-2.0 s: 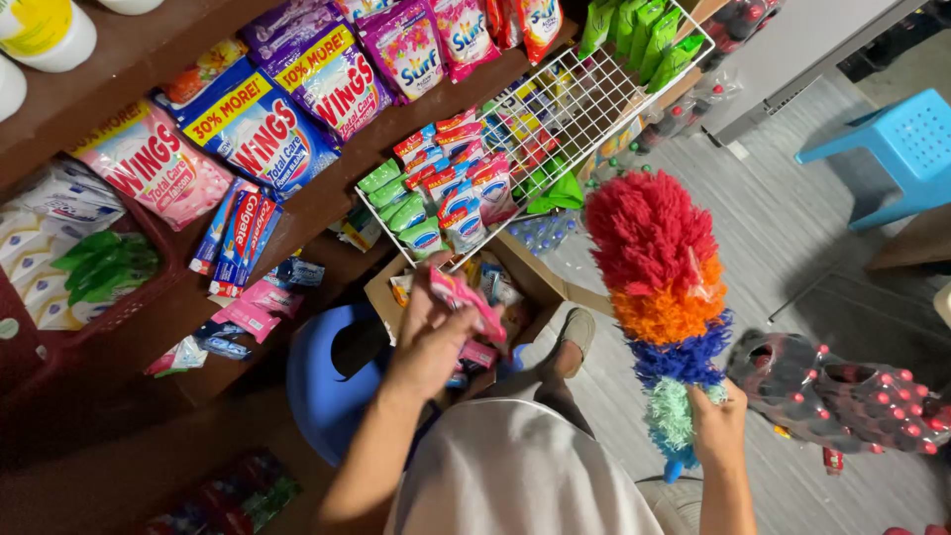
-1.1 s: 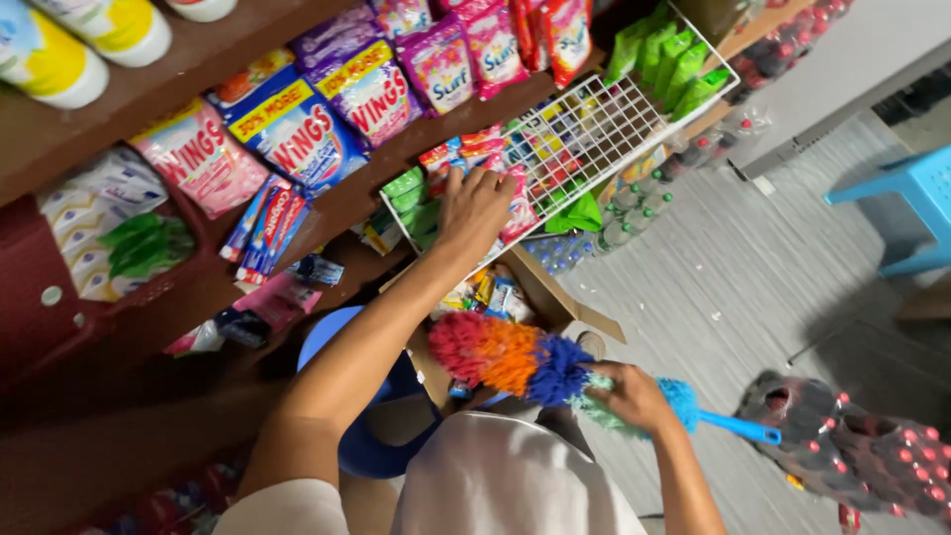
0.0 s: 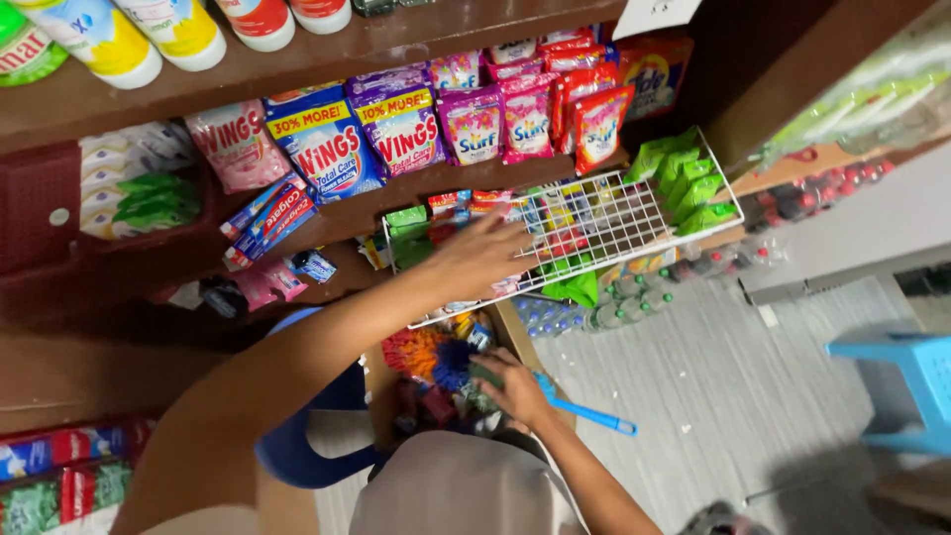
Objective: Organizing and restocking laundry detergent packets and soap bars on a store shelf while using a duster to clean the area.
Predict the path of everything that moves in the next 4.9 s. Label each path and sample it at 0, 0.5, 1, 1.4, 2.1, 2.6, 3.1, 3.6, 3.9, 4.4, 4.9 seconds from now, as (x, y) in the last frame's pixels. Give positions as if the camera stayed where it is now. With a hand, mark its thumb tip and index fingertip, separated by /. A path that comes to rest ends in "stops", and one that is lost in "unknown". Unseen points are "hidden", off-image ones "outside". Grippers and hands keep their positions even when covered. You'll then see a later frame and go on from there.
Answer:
multicolored duster with blue handle: (483, 373) (462, 375) stops
Colgate toothpaste box: (269, 224) (269, 224) (269, 224) (261, 213) (389, 218) (499, 158) (474, 164) (466, 167) (465, 166) (469, 169) (472, 172)
Colgate toothpaste box: (279, 233) (279, 233) (279, 233) (276, 225) (389, 231) (383, 148) (399, 179) stops
left hand: (494, 296)/(540, 260) (432, 289)/(442, 222) (315, 245)/(287, 208) (260, 248)/(239, 228) (360, 248)/(355, 215) (364, 174)/(354, 141) (390, 195)/(389, 171) (380, 190)/(389, 179) stops
right hand: (481, 394)/(474, 361) (491, 203)/(491, 199) (514, 203)/(511, 199) (409, 255)/(407, 242) (383, 250)/(394, 206) (508, 173)/(522, 149) (490, 176)/(495, 150) (488, 177)/(480, 156) (488, 178)/(483, 152) (497, 166)/(492, 160) (500, 173)/(495, 157)

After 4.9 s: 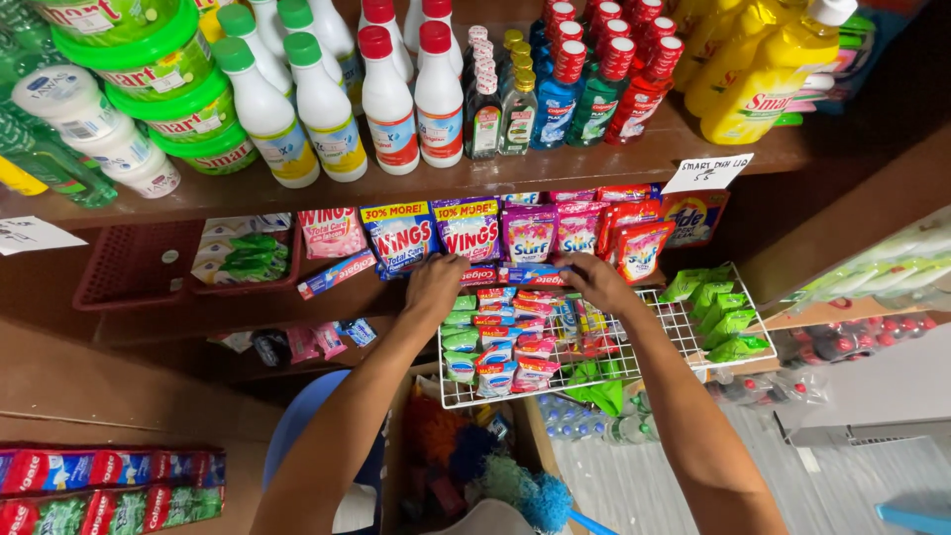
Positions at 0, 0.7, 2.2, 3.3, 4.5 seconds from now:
Colgate toothpaste box: (535, 275) (533, 270) (557, 298) (570, 374) (551, 368)
Colgate toothpaste box: (470, 276) (470, 274) (500, 255) (518, 285) hidden
left hand: (453, 279)/(460, 273) (459, 286)/(472, 260) (480, 256)/(506, 242) (502, 279)/(523, 278) (466, 279)/(477, 284)
right hand: (560, 279)/(556, 264) (557, 282)/(552, 256) (572, 323)/(576, 301) (561, 413)/(571, 374) (556, 362)/(588, 333)

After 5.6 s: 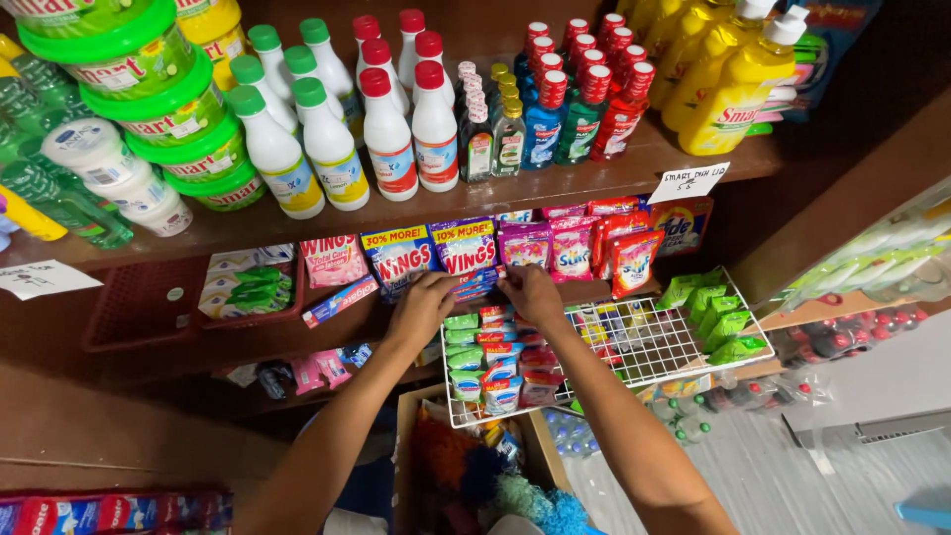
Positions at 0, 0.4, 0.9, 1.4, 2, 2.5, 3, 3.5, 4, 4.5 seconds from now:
Colgate toothpaste box: (340, 302) (340, 302) (340, 302) (340, 302) (340, 302) (340, 302) (336, 300) (440, 319) (472, 275) (475, 274)
left hand: (452, 298)/(458, 280) (452, 300)/(457, 277) (450, 301)/(453, 276) (448, 300)/(457, 274) (446, 301)/(443, 276) (386, 302)/(375, 282) (336, 317)/(322, 303) (452, 328)/(432, 303) (453, 292)/(441, 272) (460, 293)/(446, 269)
right hand: (497, 280)/(507, 272) (525, 271)/(533, 244) (538, 266)/(530, 232) (537, 267)/(526, 233) (506, 293)/(510, 282) (532, 307)/(535, 297) (528, 349)/(526, 341) (477, 352)/(477, 316) (502, 282)/(502, 256) (511, 273)/(515, 253)

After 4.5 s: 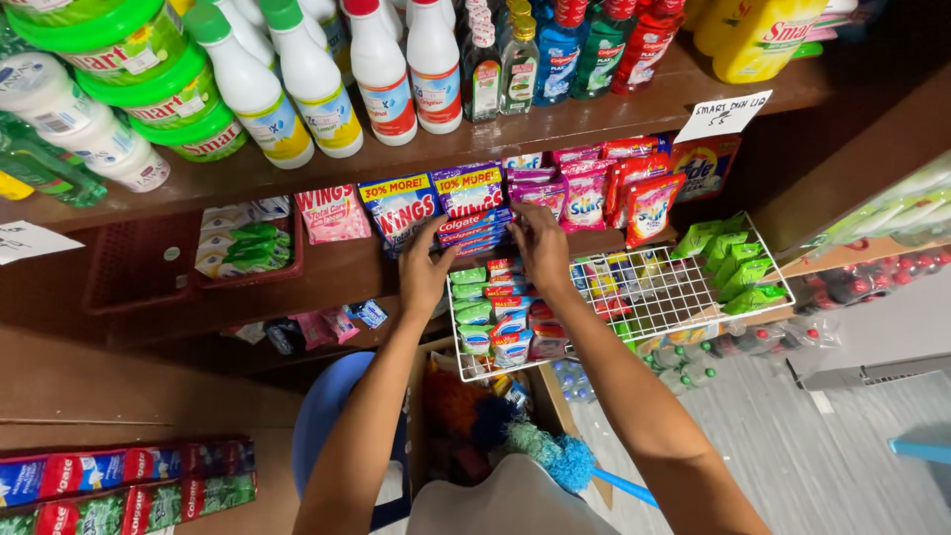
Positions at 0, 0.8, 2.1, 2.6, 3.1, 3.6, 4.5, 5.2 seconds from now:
multicolored duster with blue handle: (510, 432) (510, 432) (589, 464) (626, 501) (643, 497) (642, 491) (639, 480) (657, 474)
left hand: (458, 245)/(442, 219) (454, 262)/(431, 223) (467, 429)/(463, 414) (481, 456)/(489, 439) (468, 383)/(456, 380) (468, 406)/(464, 402) (479, 424)/(480, 406) (496, 417)/(488, 402)
right hand: (510, 223)/(515, 202) (590, 318)/(591, 304) (610, 518)/(602, 503) outside outside outside outside/(656, 532) outside

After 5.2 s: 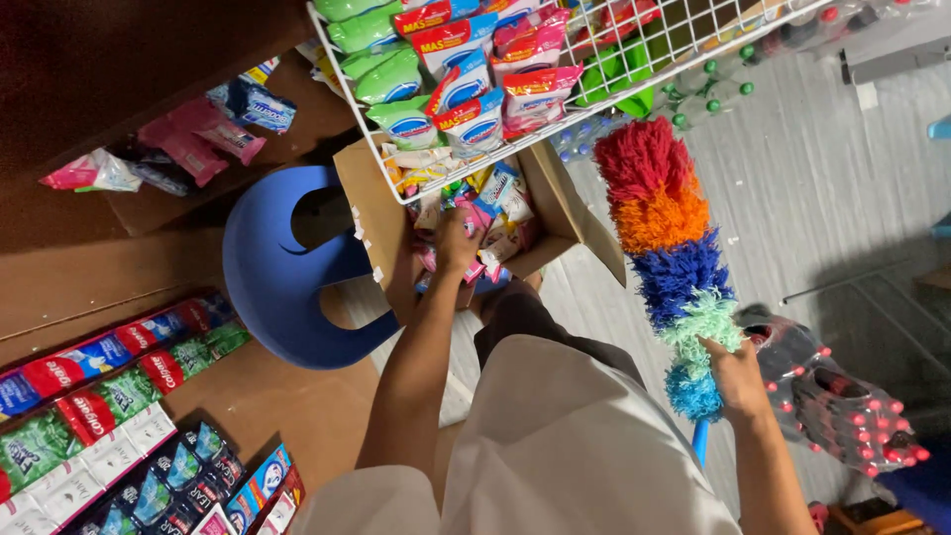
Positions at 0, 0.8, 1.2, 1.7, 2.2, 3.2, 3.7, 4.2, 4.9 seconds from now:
multicolored duster with blue handle: (682, 278) (675, 286) (682, 265) (671, 257) (645, 255) (633, 303) (666, 320) (680, 316) (678, 289)
white and yellow soap packet: (472, 232) (489, 226) (426, 207) (424, 203) (410, 209) hidden hidden hidden hidden
pink soap packet: hidden hidden hidden hidden hidden (492, 308) (512, 296) (516, 292) (532, 288)
left hand: (478, 226)/(465, 211) (501, 241)/(491, 224) (443, 226)/(410, 189) (444, 214)/(411, 180) (411, 225)/(393, 200) (431, 273)/(491, 249) (455, 252)/(549, 249) (515, 266)/(536, 241) (517, 269)/(563, 257)
right hand: (703, 340)/(697, 335) (696, 343)/(694, 348) (706, 332)/(695, 323) (689, 321)/(683, 314) (668, 316)/(662, 301) (687, 341)/(669, 335) (704, 370)/(687, 369) (717, 369)/(708, 367) (711, 335)/(699, 335)

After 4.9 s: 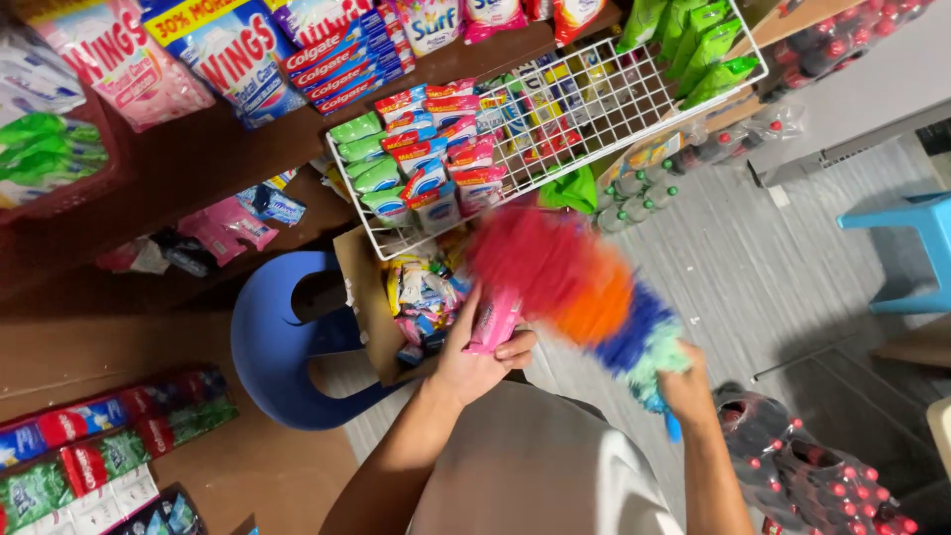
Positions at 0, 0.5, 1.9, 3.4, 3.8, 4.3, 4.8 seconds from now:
multicolored duster with blue handle: (624, 324) (645, 290) (661, 315) (660, 327) (660, 343) (658, 363) (634, 331)
pink soap packet: (495, 320) (494, 298) (512, 93) (504, 96) stops
pink soap packet with white label: hidden hidden hidden hidden hidden (479, 300) (497, 319)
left hand: (472, 284)/(506, 275) (475, 270)/(530, 254) (517, 94)/(521, 61) (543, 297)/(539, 296) (493, 307)/(498, 300) (461, 299)/(463, 284) (444, 281)/(514, 278)
right hand: (657, 362)/(646, 362) (673, 349)/(665, 345) (673, 368)/(668, 364) (676, 377)/(673, 364) (686, 400)/(678, 388) (692, 414)/(683, 409) (684, 387)/(668, 377)

